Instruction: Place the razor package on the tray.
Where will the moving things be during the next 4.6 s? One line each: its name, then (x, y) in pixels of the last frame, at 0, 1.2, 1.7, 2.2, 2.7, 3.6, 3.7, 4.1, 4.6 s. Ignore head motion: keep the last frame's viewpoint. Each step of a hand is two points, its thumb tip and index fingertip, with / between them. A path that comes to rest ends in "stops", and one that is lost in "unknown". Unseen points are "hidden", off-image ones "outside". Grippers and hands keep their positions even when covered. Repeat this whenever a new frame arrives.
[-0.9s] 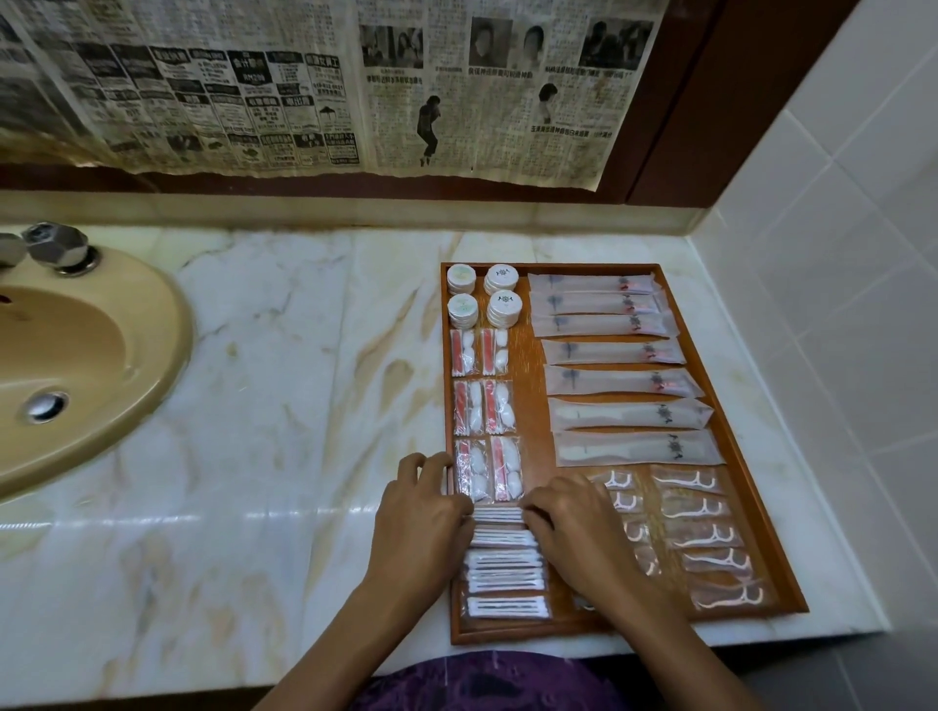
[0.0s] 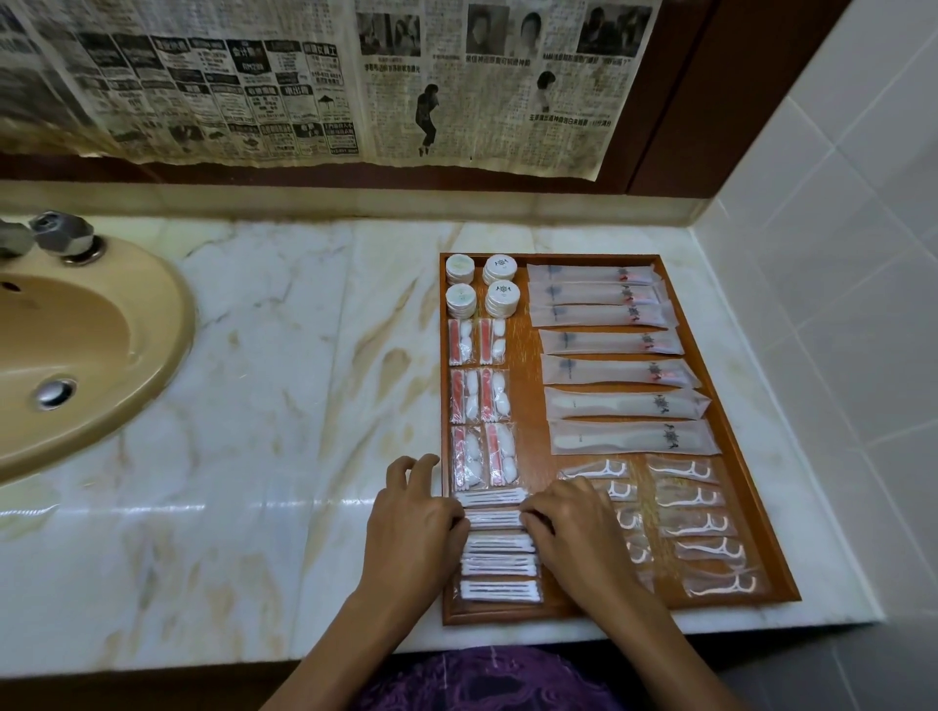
left hand: (474, 510)/(465, 505) (461, 567)/(457, 563) (461, 588)/(452, 590) (479, 585)/(465, 569) (473, 569)/(461, 564) (468, 539)/(459, 538) (468, 539)/(461, 538) (469, 540)/(459, 531) (473, 525)/(459, 523)
right hand: (519, 505)/(515, 509) (527, 541)/(533, 550) (526, 555)/(537, 576) (531, 570)/(559, 602) (523, 555)/(519, 560) (516, 538)/(517, 552) (517, 537)/(518, 553) (520, 526)/(520, 542) (511, 517)/(509, 527)

